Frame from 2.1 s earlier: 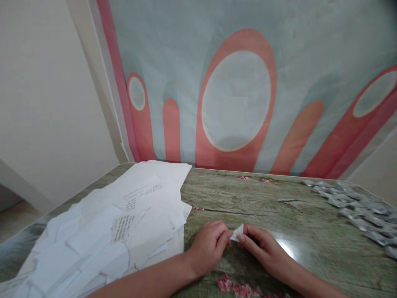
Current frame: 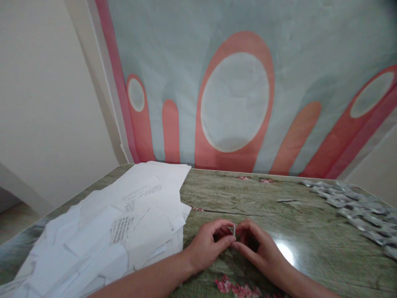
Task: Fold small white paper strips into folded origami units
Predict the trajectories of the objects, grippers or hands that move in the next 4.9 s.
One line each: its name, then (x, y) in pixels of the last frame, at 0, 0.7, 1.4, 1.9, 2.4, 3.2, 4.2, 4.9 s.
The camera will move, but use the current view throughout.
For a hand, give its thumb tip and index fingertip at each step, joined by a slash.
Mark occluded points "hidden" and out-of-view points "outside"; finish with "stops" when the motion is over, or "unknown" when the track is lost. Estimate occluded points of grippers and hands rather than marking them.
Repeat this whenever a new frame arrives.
small folded white paper: (234, 233) (234, 233) (235, 236) (234, 238) (233, 239) (233, 236) (234, 242) (233, 238)
left hand: (235, 240)/(237, 229) (235, 240)/(238, 229) (230, 237)/(241, 228) (230, 240)/(238, 231) (231, 243)/(233, 244) (238, 266)/(237, 246) (233, 242)/(234, 243) (229, 237)/(228, 237)
right hand: (236, 244)/(237, 237) (237, 242)/(236, 235) (244, 239)/(236, 234) (244, 240)/(235, 240) (243, 246)/(234, 243) (246, 249)/(236, 249) (238, 240)/(234, 244) (238, 234)/(240, 239)

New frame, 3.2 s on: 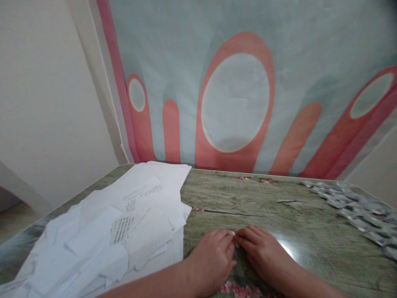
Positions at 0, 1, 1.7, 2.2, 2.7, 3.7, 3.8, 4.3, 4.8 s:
left hand: (239, 266)/(238, 247) (233, 242)/(235, 244) (229, 237)/(229, 238) (232, 240)/(230, 237) (227, 235)/(228, 235) (228, 234)/(231, 227) (229, 234)/(233, 231) (232, 238)/(234, 237) (235, 249)/(236, 233)
right hand: (247, 249)/(237, 249) (239, 240)/(235, 244) (238, 234)/(241, 240) (238, 237)/(235, 238) (236, 232)/(237, 237) (237, 231)/(239, 234) (237, 231)/(240, 235) (240, 236)/(236, 238) (246, 251)/(237, 246)

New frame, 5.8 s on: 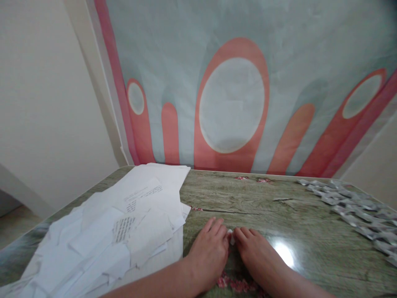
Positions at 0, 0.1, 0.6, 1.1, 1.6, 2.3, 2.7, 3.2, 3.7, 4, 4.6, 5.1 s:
small folded white paper: (231, 236) (230, 237) (229, 238) (231, 248) (232, 249) (234, 260) (239, 261) (235, 257) stops
left hand: (230, 248)/(230, 237) (231, 249)/(230, 239) (228, 254)/(229, 242) (226, 263)/(231, 252) (227, 261)/(232, 255) (229, 260)/(232, 258) (229, 253)/(230, 253) (232, 262)/(232, 261) (226, 263)/(229, 268) (232, 270)/(233, 273) (235, 266)/(234, 265) (232, 261)/(231, 263)
right hand: (242, 248)/(236, 245) (243, 248)/(236, 245) (244, 248)/(233, 242) (245, 261)/(233, 248) (246, 259)/(231, 251) (239, 259)/(229, 250) (241, 260)/(241, 260) (241, 262)/(238, 263) (243, 265)/(237, 270) (245, 266)/(238, 272) (242, 264)/(244, 276) (242, 260)/(247, 269)

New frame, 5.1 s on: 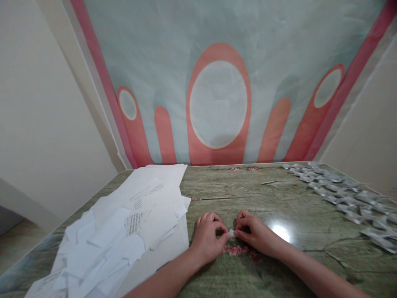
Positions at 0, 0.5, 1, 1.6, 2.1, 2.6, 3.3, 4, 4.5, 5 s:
small folded white paper: (231, 233) (231, 233) (231, 233) (231, 234) (231, 235) (230, 236) (229, 230) (236, 217) (235, 218) (233, 220)
left hand: (229, 234)/(228, 236) (229, 231)/(226, 234) (229, 232)/(226, 231) (230, 233)/(227, 232) (229, 234)/(228, 232) (232, 240)/(234, 236) (227, 232)/(226, 234) (233, 218)/(234, 219) (231, 219)/(232, 221) (231, 223)/(230, 226)
right hand: (236, 232)/(240, 238) (236, 232)/(240, 236) (237, 231)/(238, 233) (234, 231)/(236, 233) (235, 233)/(235, 233) (235, 232)/(233, 232) (234, 235)/(230, 234) (238, 218)/(235, 219) (236, 220)/(234, 220) (235, 222)/(235, 227)

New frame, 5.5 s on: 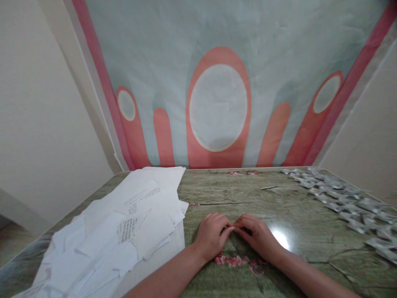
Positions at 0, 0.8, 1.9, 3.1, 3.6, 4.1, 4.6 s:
left hand: (233, 229)/(232, 232) (229, 224)/(229, 227) (231, 225)/(230, 228) (229, 219)/(228, 229) (230, 220)/(229, 222) (231, 221)/(229, 222) (230, 222)/(232, 224)
right hand: (234, 229)/(234, 233) (236, 226)/(240, 233) (235, 229)/(239, 237) (239, 225)/(232, 225) stops

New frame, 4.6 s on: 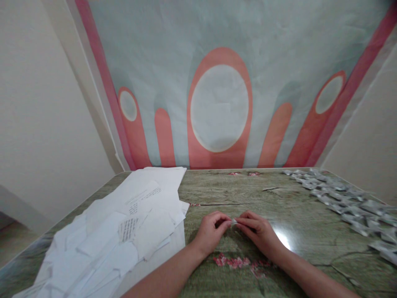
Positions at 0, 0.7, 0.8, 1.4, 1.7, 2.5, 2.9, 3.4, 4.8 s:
left hand: (231, 222)/(233, 225) (231, 225)/(232, 227) (231, 225)/(232, 227) (232, 226)/(233, 228) (234, 230)/(235, 228) (233, 224)/(234, 226) (232, 223)/(231, 225) (232, 223)/(232, 226) (226, 212)/(225, 217)
right hand: (238, 226)/(231, 224) (239, 225)/(237, 227) (239, 226)/(238, 227) (238, 227)/(236, 230) (239, 227)/(237, 231) (240, 224)/(240, 229) (242, 221)/(243, 227) (239, 224)/(238, 228) (241, 219)/(241, 224)

